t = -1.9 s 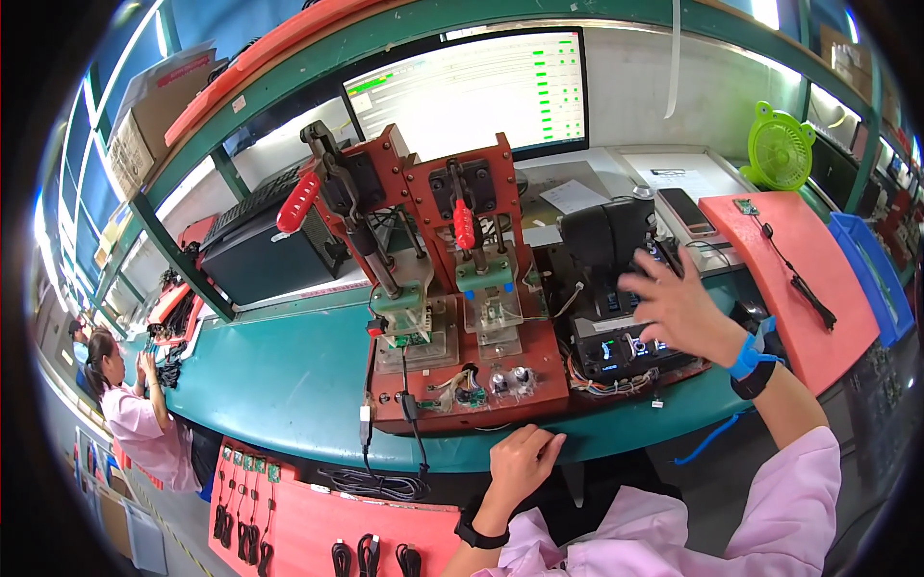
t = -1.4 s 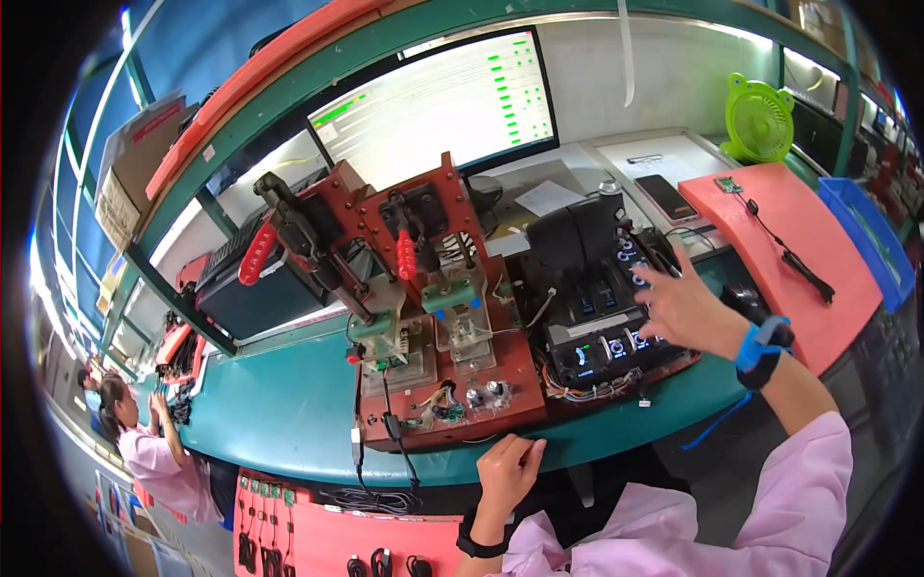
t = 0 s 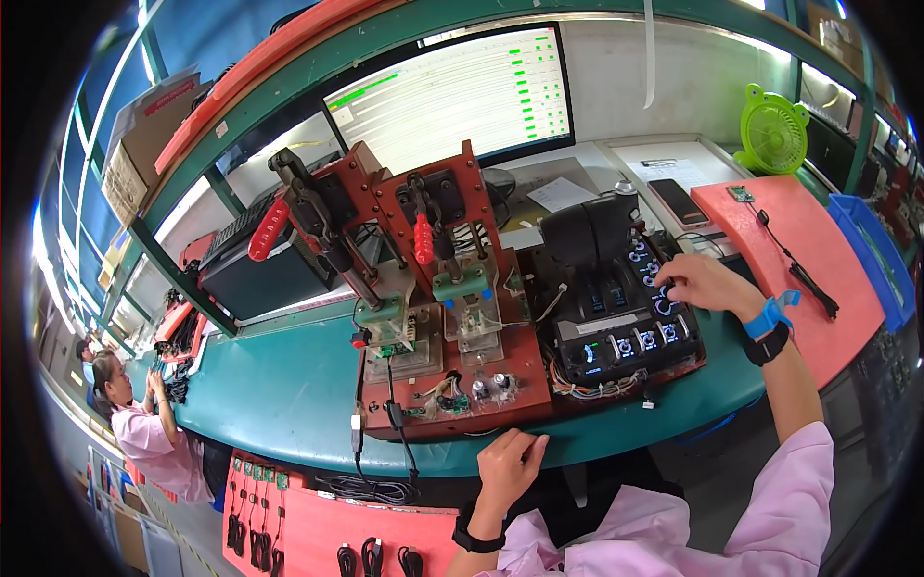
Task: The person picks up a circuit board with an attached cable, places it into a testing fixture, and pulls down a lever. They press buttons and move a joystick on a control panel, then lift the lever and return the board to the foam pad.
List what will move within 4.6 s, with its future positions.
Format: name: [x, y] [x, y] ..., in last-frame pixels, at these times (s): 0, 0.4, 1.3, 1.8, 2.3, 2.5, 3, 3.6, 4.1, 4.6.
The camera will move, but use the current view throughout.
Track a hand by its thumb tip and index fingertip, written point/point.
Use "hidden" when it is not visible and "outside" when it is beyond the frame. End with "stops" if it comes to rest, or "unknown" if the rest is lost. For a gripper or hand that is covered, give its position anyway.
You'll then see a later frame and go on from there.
black throttle joystick handle: [589, 231] [589, 231] [589, 231] [589, 231] [589, 231] [589, 231] [574, 231] [574, 236] [591, 272] [582, 234]
right hand: [671, 300]/[670, 290] [667, 288]/[676, 282] [652, 271]/[654, 265] [640, 245]/[641, 241] [655, 177]/[658, 171] [589, 182]/[591, 164] [520, 220]/[546, 213] [521, 219]/[545, 208] [566, 326]/[569, 254] [534, 216]/[551, 178]

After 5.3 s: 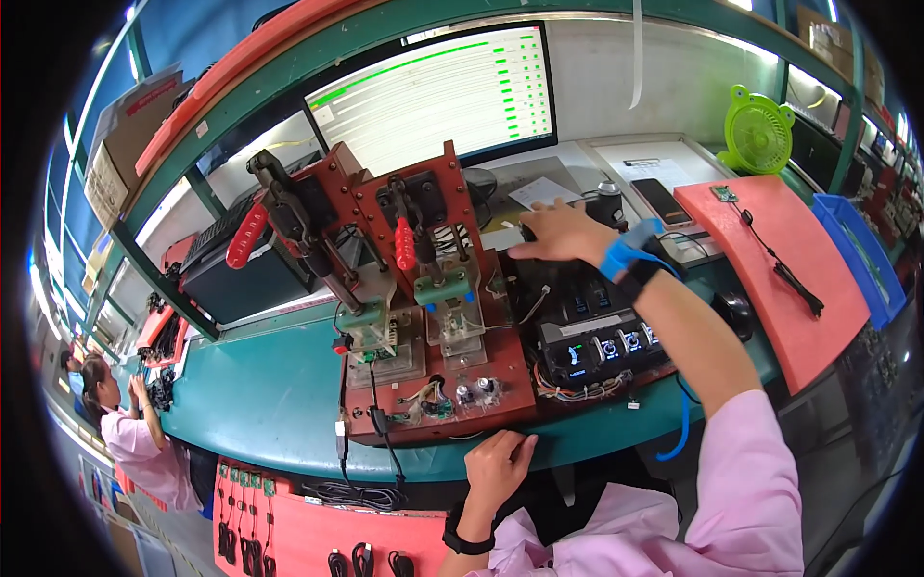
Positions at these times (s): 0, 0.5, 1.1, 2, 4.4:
black throttle joystick handle: [563, 238] [543, 234] [544, 230] [565, 236] [565, 236]
right hand: [514, 259]/[524, 216] [488, 221]/[513, 224] [490, 221]/[511, 221] [640, 214]/[660, 213] [731, 313]/[736, 297]

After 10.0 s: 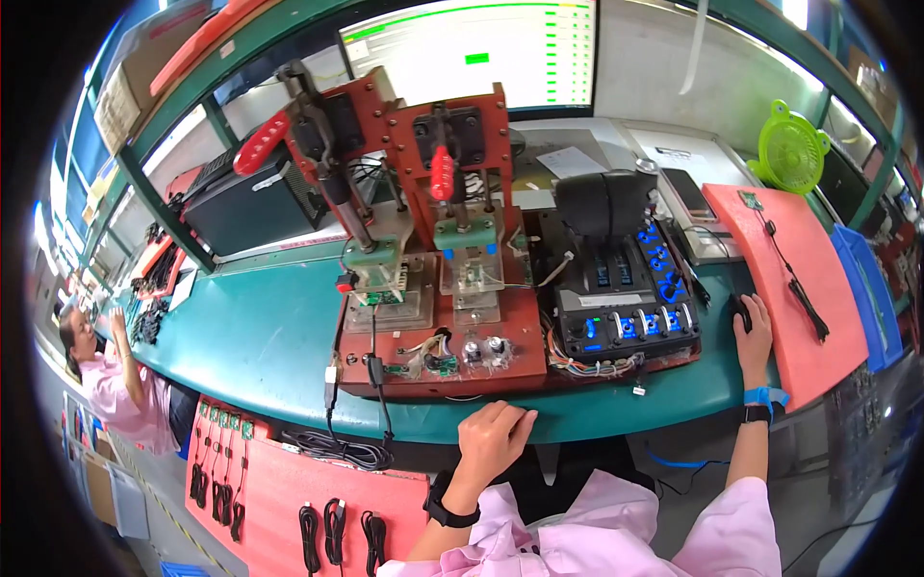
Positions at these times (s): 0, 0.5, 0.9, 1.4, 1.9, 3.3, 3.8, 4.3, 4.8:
green circuit board with black cable: [378, 297] [378, 297] [378, 297] [378, 297] [378, 297] [356, 301] [235, 390] hidden outside
clamp lever with long red handle: [261, 144] [261, 144] [261, 144] [261, 144] [243, 35] hidden hidden hidden hidden
left hand: [532, 411]/[523, 419] [363, 426]/[364, 443] [323, 408]/[316, 430] [269, 252]/[227, 192] [255, 9]/[244, 11] [388, 299]/[398, 264] [276, 416]/[240, 404] unknown
right hand: [741, 316]/[747, 296] [745, 317]/[753, 300] [583, 421]/[586, 417] [421, 449]/[411, 394] [434, 446]/[421, 436] [442, 403]/[409, 372] [458, 472]/[426, 456] [436, 549]/[410, 530] [325, 530]/[304, 515]

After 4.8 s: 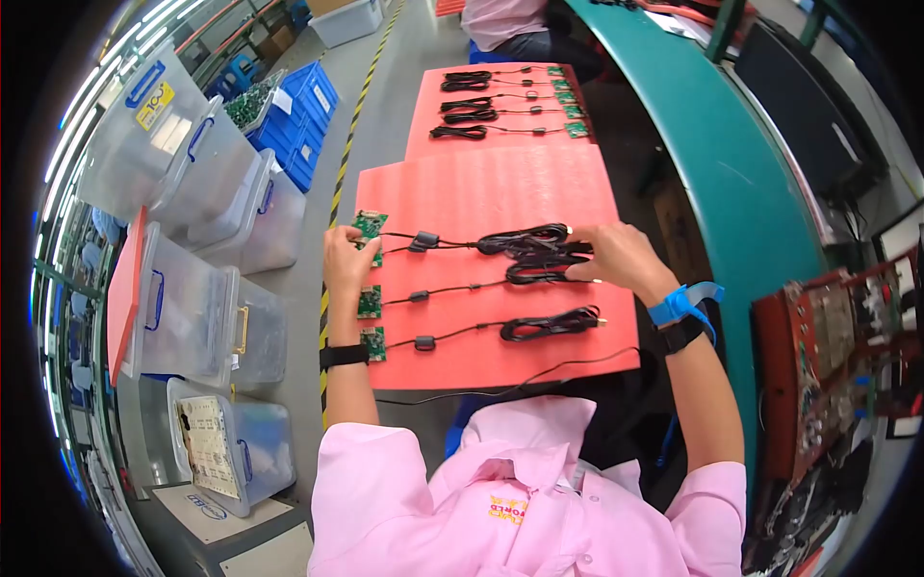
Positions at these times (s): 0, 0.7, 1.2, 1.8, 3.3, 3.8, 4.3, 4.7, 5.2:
green circuit board with black cable: hidden hidden hidden hidden hidden [818, 440] [826, 348] [845, 328] [849, 329]
left hand: [373, 239]/[352, 234] [384, 235]/[365, 236] [450, 240]/[436, 220] [529, 208]/[547, 188] outside [809, 430]/[820, 404] [798, 332]/[824, 312] [829, 301]/[838, 302] [829, 309]/[837, 312]
right hand: [574, 272]/[579, 241] [558, 223]/[557, 198] [599, 232]/[601, 215] [750, 467]/[767, 446] unknown

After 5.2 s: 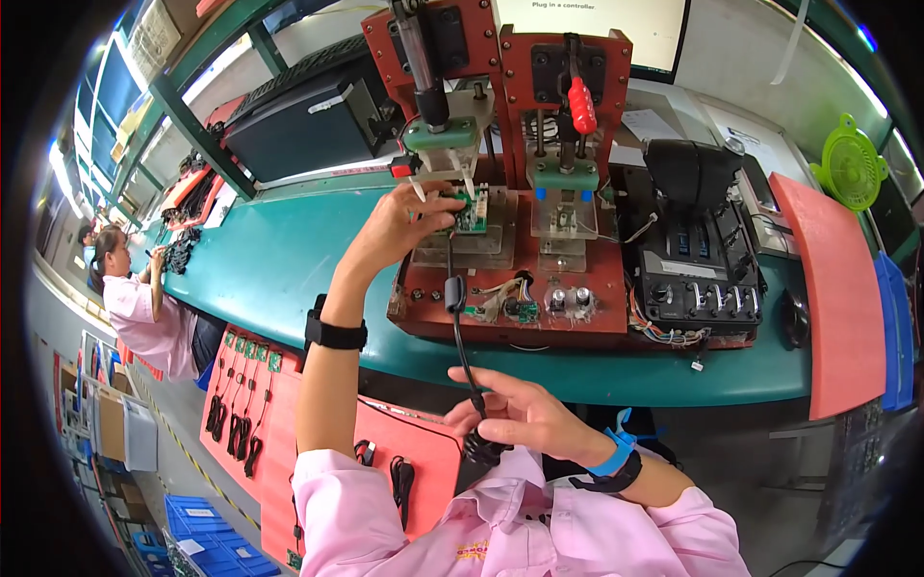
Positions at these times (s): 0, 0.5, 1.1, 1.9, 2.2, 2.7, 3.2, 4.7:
green circuit board with black cable: [465, 211] [468, 211] [466, 215] [454, 232] [452, 233] [438, 234] [468, 221] [455, 227]
clamp lever with long red handle: hidden hidden hidden outside [408, 14] [393, 25] [393, 25] hidden
left hand: [451, 218]/[462, 202] [452, 214]/[460, 198] [447, 224]/[455, 209] outside [320, 58]/[321, 32] [463, 436]/[484, 432] [403, 376]/[388, 350] [381, 357]/[392, 363]
right hand: [480, 429]/[455, 369] [490, 425]/[462, 365] [479, 432]/[450, 375] [499, 439]/[492, 425] [488, 440]/[490, 423] [453, 432]/[467, 425] [465, 440]/[444, 405] [462, 384]/[466, 382]

